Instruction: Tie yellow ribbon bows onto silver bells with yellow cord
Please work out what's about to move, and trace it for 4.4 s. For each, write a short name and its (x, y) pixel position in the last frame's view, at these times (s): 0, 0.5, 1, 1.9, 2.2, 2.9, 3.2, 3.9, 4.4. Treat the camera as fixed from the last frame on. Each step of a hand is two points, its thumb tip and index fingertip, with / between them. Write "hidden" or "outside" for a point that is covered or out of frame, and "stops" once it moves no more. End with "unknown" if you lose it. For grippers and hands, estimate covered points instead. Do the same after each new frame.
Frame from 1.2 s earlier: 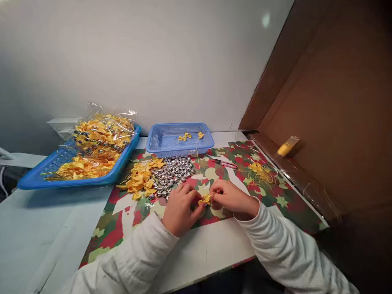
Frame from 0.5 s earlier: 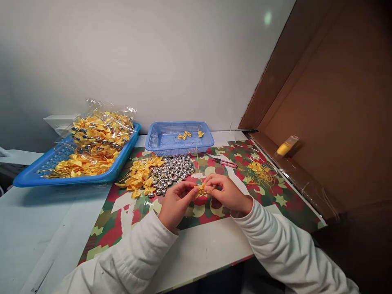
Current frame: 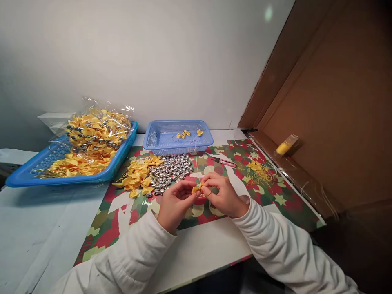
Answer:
yellow ribbon bow with silver bell: (197, 189) (199, 189) (197, 191) (195, 188) (186, 180) (188, 182) (181, 180) (186, 184) (188, 186)
needle with yellow thread: (200, 184) (196, 193) (198, 184) (262, 152) (244, 201) (208, 219) (203, 187) (190, 183) (202, 163)
left hand: (203, 194)/(197, 188) (200, 192)/(194, 191) (202, 193)/(197, 194) (193, 192)/(191, 191) (185, 180)/(178, 180) (186, 181)/(173, 180) (179, 181)/(166, 180) (184, 186)/(168, 186) (186, 186)/(172, 185)
right hand: (203, 187)/(202, 194) (197, 194)/(201, 202) (199, 186)/(197, 191) (269, 148)/(265, 149) (249, 199)/(243, 208) (207, 217)/(213, 218) (200, 185)/(207, 188) (191, 189)/(188, 190) (203, 164)/(200, 167)

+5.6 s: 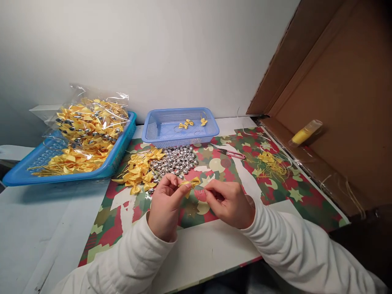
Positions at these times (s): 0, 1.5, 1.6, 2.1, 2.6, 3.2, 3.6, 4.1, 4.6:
right hand: (208, 192)/(207, 200) (205, 190)/(204, 195) (204, 190)/(203, 195) (203, 189)/(203, 194) (207, 189)/(203, 196) (198, 189)/(202, 192) (197, 189)/(201, 192) (201, 188)/(202, 192) (202, 187)/(201, 192)

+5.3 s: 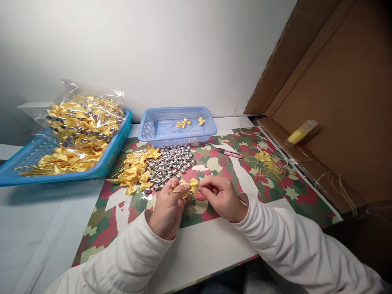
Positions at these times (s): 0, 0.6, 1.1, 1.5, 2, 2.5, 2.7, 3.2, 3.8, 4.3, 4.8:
left hand: (190, 185)/(175, 189) (191, 186)/(182, 188) (189, 183)/(182, 187) (188, 187)/(182, 188) (191, 185)/(178, 186) (192, 185)/(179, 187) (191, 184)/(180, 186) (191, 185)/(182, 187) (192, 186)/(184, 189) (193, 186)/(188, 188) (194, 189)/(189, 179)

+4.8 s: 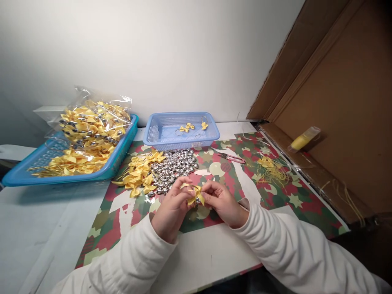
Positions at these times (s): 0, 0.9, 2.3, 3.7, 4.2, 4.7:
left hand: (197, 193)/(192, 184) (197, 191)/(186, 193) (199, 191)/(185, 190) (195, 188)/(186, 183) (194, 188)/(186, 184) (197, 192)/(188, 186)

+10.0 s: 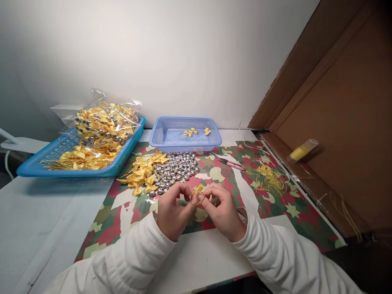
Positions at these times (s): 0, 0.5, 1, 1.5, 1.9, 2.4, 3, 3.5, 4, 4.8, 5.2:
needle with yellow thread: (202, 197) (201, 196) (201, 197) (200, 199) (207, 197) (200, 194) (326, 175) (265, 175) (206, 195) (205, 197) (205, 197)
left hand: (198, 196)/(190, 200) (197, 196)/(190, 204) (192, 193)/(189, 202) (193, 193)/(191, 202) (194, 187)/(180, 187) (198, 194)/(185, 193) (197, 192)/(180, 190) (196, 186)/(190, 187) (202, 195)/(198, 188) (198, 190)/(194, 186) (199, 191)/(194, 188)
right hand: (200, 196)/(200, 204) (202, 196)/(205, 205) (202, 196)/(203, 204) (200, 201)/(200, 208) (208, 196)/(207, 198) (203, 193)/(200, 197) (317, 173)/(312, 178) (271, 174)/(266, 176) (209, 197)/(208, 203) (208, 199)/(208, 208) (207, 200)/(208, 208)

